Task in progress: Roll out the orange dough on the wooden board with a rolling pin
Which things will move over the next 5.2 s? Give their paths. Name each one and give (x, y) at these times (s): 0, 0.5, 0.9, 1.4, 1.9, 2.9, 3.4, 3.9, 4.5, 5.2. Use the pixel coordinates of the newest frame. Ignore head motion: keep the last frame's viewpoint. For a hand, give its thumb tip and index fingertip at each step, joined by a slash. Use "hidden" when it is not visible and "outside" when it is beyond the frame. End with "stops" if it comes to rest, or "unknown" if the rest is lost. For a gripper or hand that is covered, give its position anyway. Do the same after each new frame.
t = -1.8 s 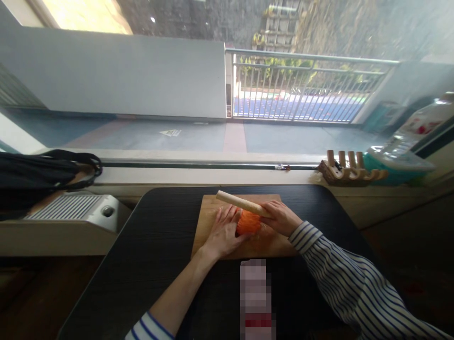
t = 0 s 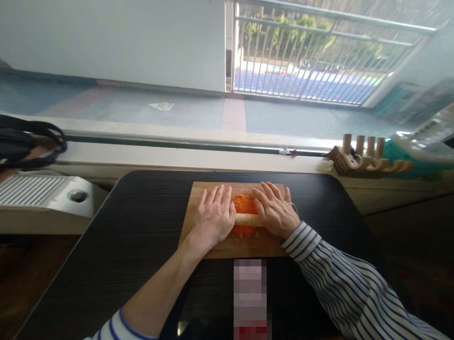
wooden rolling pin: (245, 219) (243, 219) (244, 216) (247, 220) (251, 234) stops
left hand: (232, 205)/(230, 188) (231, 204)/(229, 186) (232, 198)/(230, 183) (233, 200)/(225, 188) (304, 269)/(281, 270) outside outside unknown
right hand: (257, 202)/(253, 193) (256, 199)/(254, 188) (256, 193)/(255, 185) (263, 203)/(262, 198) (260, 182)/(260, 184) (282, 166)/(281, 161) (271, 173)/(267, 165) (277, 164)/(276, 158) (288, 143)/(291, 144) (268, 181)/(264, 181)

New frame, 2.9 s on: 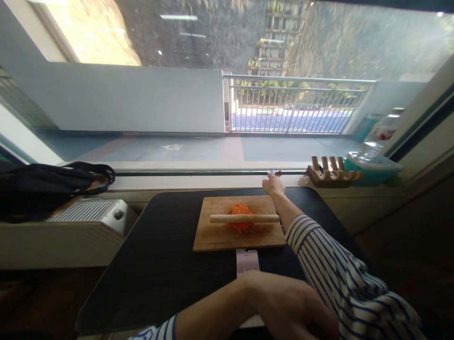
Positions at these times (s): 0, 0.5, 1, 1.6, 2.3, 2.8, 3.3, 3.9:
left hand: outside (336, 259)/(347, 256) (331, 251)/(347, 261) (304, 261)/(302, 279) (242, 194)/(243, 206) (231, 207)/(228, 210) (231, 203)/(225, 197) (231, 200)/(227, 194)
right hand: (267, 181)/(267, 178) (259, 186)/(257, 181) (263, 180)/(264, 176) (269, 164)/(272, 165) (257, 191)/(255, 192) (255, 207)/(254, 207) (254, 202)/(252, 200) (254, 200)/(251, 197)

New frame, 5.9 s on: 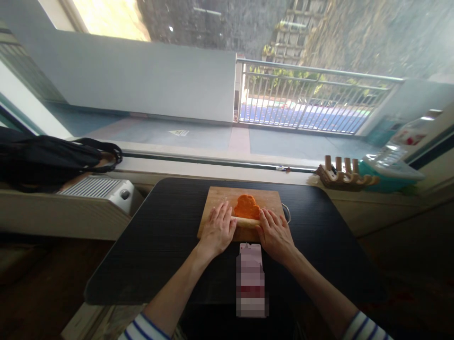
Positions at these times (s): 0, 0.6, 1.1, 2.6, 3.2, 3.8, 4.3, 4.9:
wooden rolling pin: (246, 223) (246, 215) (243, 210) (241, 195) (241, 202) (239, 197) stops
left hand: (236, 220)/(232, 208) (235, 223)/(233, 214) (238, 221)/(232, 216) (234, 196)/(226, 187) (236, 210)/(232, 197) (235, 201)/(229, 191) (233, 192)/(228, 186) (233, 197)/(228, 190)
right hand: (259, 225)/(259, 211) (260, 218)/(257, 209) (256, 207)/(248, 200) (248, 189)/(245, 185) (252, 205)/(250, 193) (249, 194)/(248, 187) (246, 187)/(245, 184) (247, 192)/(246, 185)

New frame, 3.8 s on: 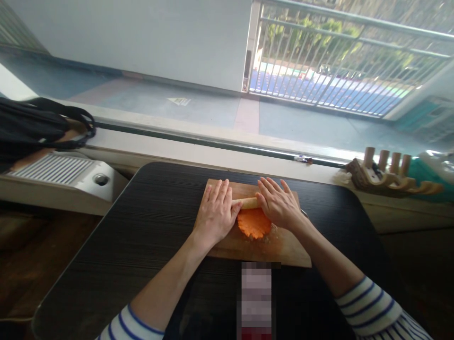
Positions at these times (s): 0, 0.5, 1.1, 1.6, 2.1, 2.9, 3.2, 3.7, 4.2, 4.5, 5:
wooden rolling pin: (247, 203) (247, 196) (248, 200) (248, 208) (251, 221) (251, 219) (250, 216) (247, 208) (247, 205) (247, 204) (246, 199)
left hand: (240, 204)/(232, 188) (238, 191)/(231, 179) (238, 197)/(232, 185) (239, 216)/(233, 199) (245, 246)/(234, 215) (251, 237)/(236, 207) (251, 235)/(236, 203) (251, 235)/(236, 194) (244, 211)/(233, 193) (240, 203)/(233, 190) (239, 192)/(232, 183)
right hand: (259, 195)/(258, 182) (255, 184)/(253, 178) (257, 191)/(256, 180) (259, 209)/(258, 193) (263, 236)/(262, 212) (265, 228)/(261, 207) (262, 221)/(260, 204) (257, 205)/(256, 192) (256, 202)/(256, 189) (255, 198)/(255, 185) (253, 189)/(253, 180)

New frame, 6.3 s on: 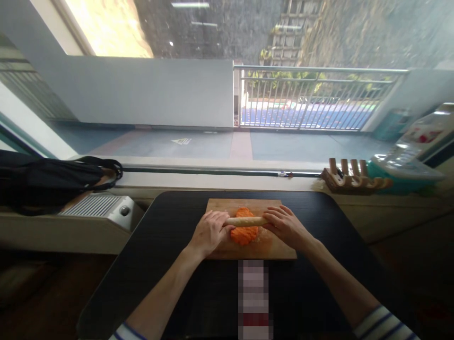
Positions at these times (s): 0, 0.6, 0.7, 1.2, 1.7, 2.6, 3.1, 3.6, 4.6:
wooden rolling pin: (246, 221) (249, 224) (248, 222) (249, 222) (247, 222) (249, 223) (248, 226) (248, 217) (247, 234)
left hand: (233, 226)/(231, 220) (239, 220)/(233, 209) (239, 214)/(233, 205) (233, 212)/(232, 205) (231, 210)/(228, 204) (233, 211)/(228, 204) (232, 217)/(227, 207) (232, 202)/(229, 197) (232, 233)/(227, 217)
right hand: (263, 225)/(261, 219) (262, 219)/(260, 215) (262, 214)/(260, 211) (265, 217)/(264, 207) (264, 216)/(265, 206) (265, 218)/(265, 208) (264, 219)/(263, 208) (262, 204)/(260, 197) (265, 236)/(263, 221)

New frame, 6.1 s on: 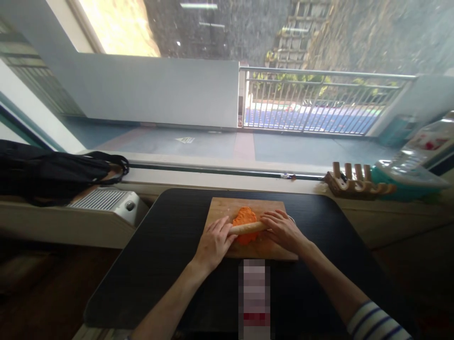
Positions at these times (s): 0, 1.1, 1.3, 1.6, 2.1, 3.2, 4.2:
wooden rolling pin: (248, 228) (245, 200) (253, 202) (258, 204) (250, 226) (249, 220) (250, 219)
left hand: (235, 234)/(234, 228) (234, 226)/(231, 220) (233, 218)/(232, 211) (232, 212)/(234, 210) (237, 210)/(235, 203) (237, 205)/(235, 194) (237, 204)/(235, 193)
right hand: (262, 231)/(258, 222) (253, 210)/(251, 208) (261, 214)/(262, 215) (266, 217)/(266, 219) (263, 233)/(261, 226) (257, 202)/(256, 196) (258, 203)/(258, 195)

